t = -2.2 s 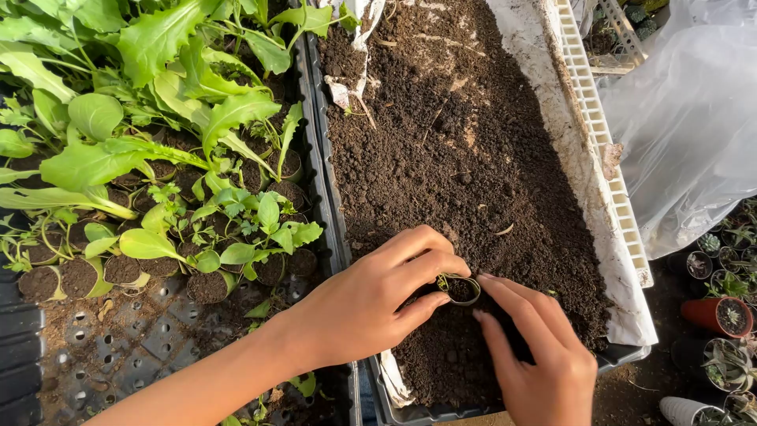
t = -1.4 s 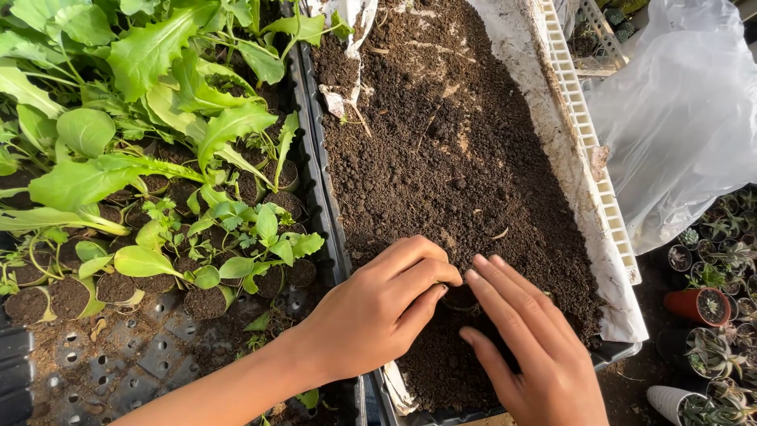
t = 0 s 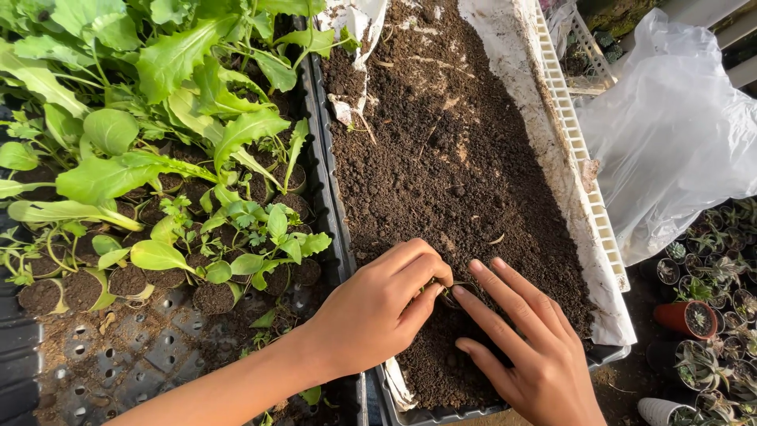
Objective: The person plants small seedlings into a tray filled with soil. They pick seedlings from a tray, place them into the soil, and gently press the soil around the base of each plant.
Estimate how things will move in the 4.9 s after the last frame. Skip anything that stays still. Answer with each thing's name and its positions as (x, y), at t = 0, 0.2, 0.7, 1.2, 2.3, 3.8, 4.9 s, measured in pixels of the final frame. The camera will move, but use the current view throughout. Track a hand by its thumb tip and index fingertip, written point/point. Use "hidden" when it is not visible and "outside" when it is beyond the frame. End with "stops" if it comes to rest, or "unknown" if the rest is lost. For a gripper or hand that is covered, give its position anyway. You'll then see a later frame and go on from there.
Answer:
left hand: (434, 286)/(444, 289) (436, 284)/(442, 290) (438, 287)/(450, 289) (450, 296)/(458, 293) (448, 295)/(465, 278) (446, 292)/(453, 292) (441, 290)/(453, 290)
right hand: (460, 340)/(460, 291) (460, 347)/(456, 296) (475, 330)/(465, 286) (484, 328)/(470, 292) (464, 328)/(466, 288) (487, 310)/(476, 288) (459, 340)/(459, 288)

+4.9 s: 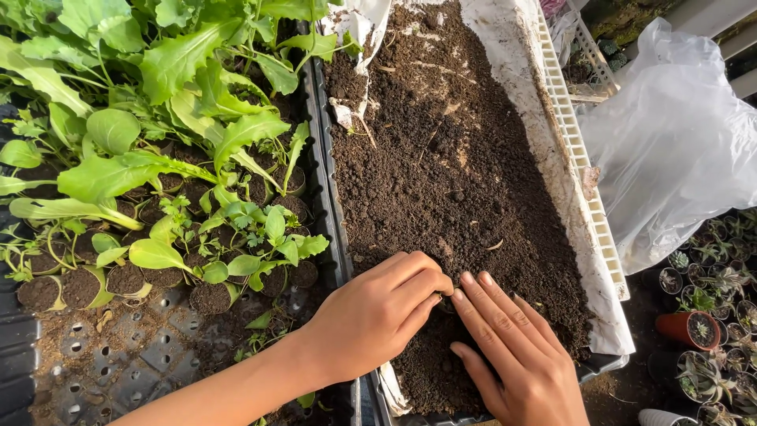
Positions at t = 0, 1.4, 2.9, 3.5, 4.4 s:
left hand: (436, 295)/(448, 295) (437, 298)/(453, 289) (426, 304)/(450, 288) (426, 295)/(457, 276) (425, 291)/(454, 269)
right hand: (453, 346)/(454, 294) (456, 347)/(451, 297) (473, 320)/(463, 288) (433, 367)/(453, 293) (448, 357)/(452, 291)

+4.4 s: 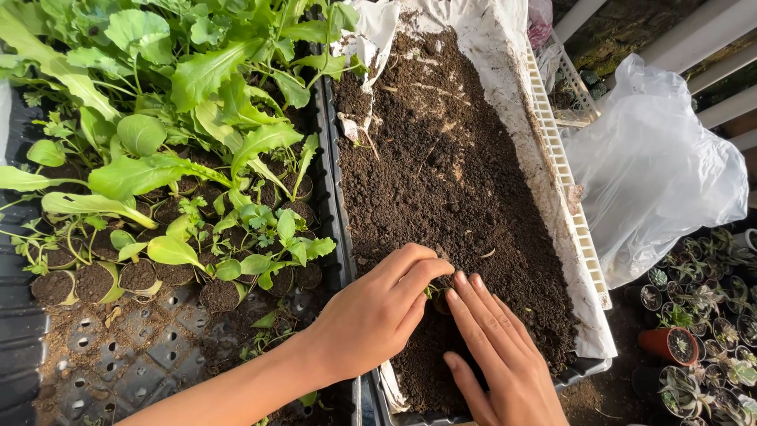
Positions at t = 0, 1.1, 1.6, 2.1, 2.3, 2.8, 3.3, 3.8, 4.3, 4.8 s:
rolled leaf pot: (444, 301) (444, 301) (455, 309) (354, 315) (221, 339) (168, 314) (175, 307) (175, 305) (158, 308) (177, 306)
tiny seedling with small leaves: (431, 290) (434, 288) (433, 282) (366, 265) (216, 305) (143, 283) (141, 277) (134, 279) (109, 285) hidden
left hand: (424, 292)/(452, 271) (429, 294)/(453, 272) (386, 334)/(405, 295) (279, 400)/(294, 358) (179, 390)/(200, 330) (131, 381)/(134, 309) (144, 371)/(144, 297) (136, 366)/(141, 288) (123, 367)/(129, 300) (131, 376)/(144, 296)
right hand: (445, 356)/(449, 292) (462, 337)/(456, 290) (449, 329)/(451, 297) (354, 340)/(366, 304) (217, 366)/(230, 324) (163, 331)/(170, 298) (170, 325)/(175, 291) (167, 320)/(174, 290) (153, 327)/(150, 294) (167, 323)/(152, 289)

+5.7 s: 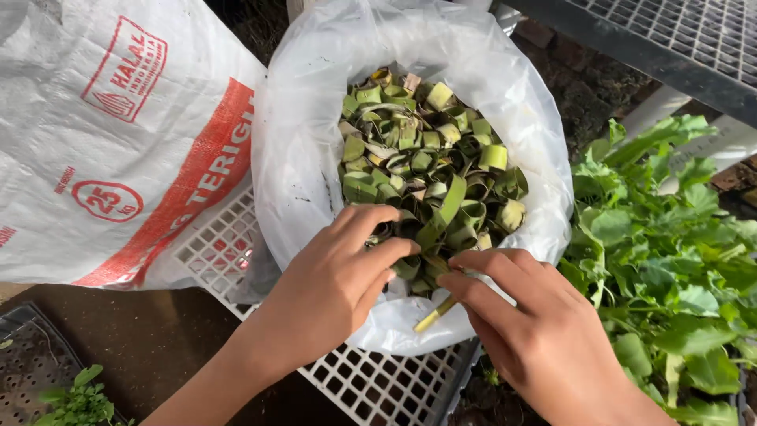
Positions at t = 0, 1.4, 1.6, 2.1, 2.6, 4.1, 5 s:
green rolled leaf pot: (435, 267) outside outside outside outside outside outside
left hand: (387, 265)/(407, 248) outside outside outside outside outside outside
right hand: (459, 304)/(446, 279) outside outside outside outside outside outside

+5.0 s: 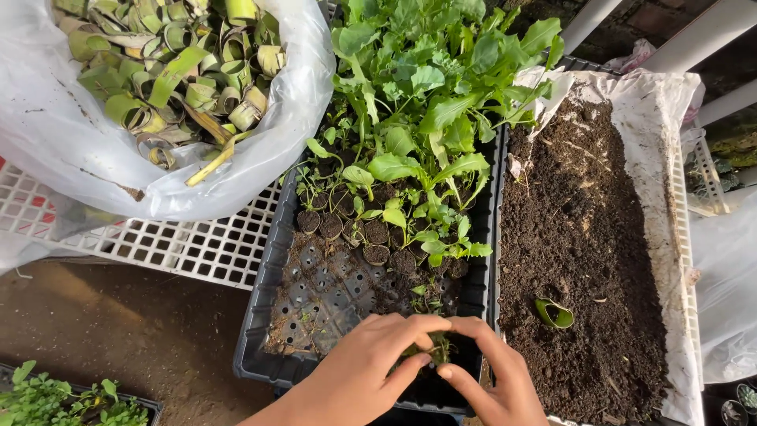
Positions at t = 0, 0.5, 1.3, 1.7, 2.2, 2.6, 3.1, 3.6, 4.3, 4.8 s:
seedling with an oval leaf: hidden hidden hidden hidden (407, 291) (420, 295) (422, 295) (507, 294) (589, 298) (598, 288)
left hand: (424, 354)/(451, 325) (438, 337)/(451, 307) (430, 324)/(452, 293) (420, 296)/(430, 270) (419, 264)/(423, 237) (433, 272)/(434, 244) (457, 292)/(462, 255) (517, 312)/(544, 278) (591, 307)/(593, 309) (597, 304)/(606, 295)
right hand: (441, 364)/(441, 328) (437, 340)/(433, 324) (442, 346)/(435, 324) (437, 369)/(428, 346) (436, 372)/(444, 327) (429, 315)/(427, 311) (468, 342)/(471, 303) (524, 320)/(520, 310) (576, 322)/(580, 317) (579, 315)/(582, 312)

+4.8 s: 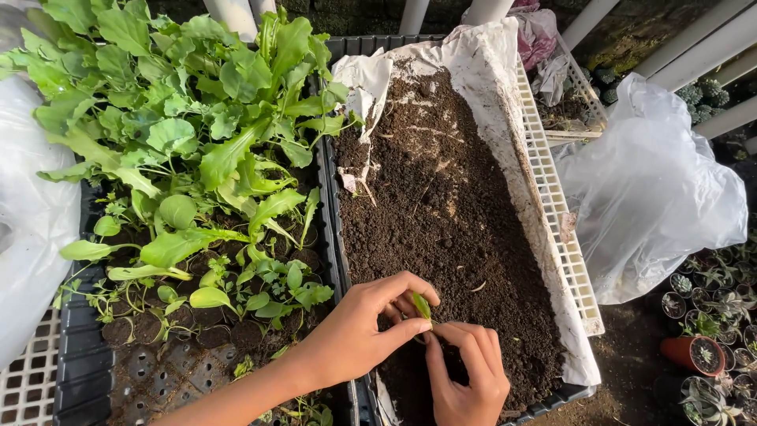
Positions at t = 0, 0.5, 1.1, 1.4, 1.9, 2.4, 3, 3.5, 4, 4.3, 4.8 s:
left hand: (429, 323)/(437, 310) (439, 331)/(412, 326) (431, 311)/(420, 319) (426, 306)/(416, 314) (424, 309)/(415, 308) (421, 308)/(414, 311) (421, 316)/(412, 316) (419, 316)/(412, 314) (422, 317)/(411, 314) (423, 319)/(413, 315) (420, 324)/(415, 318)
right hand: (429, 332)/(429, 328) (437, 332)/(442, 348) (418, 366)/(455, 309) (440, 352)/(446, 317) (452, 346)/(447, 323) (435, 340)/(424, 316) (431, 340)/(426, 315) (422, 337)/(420, 310) (424, 351)/(421, 326) stops

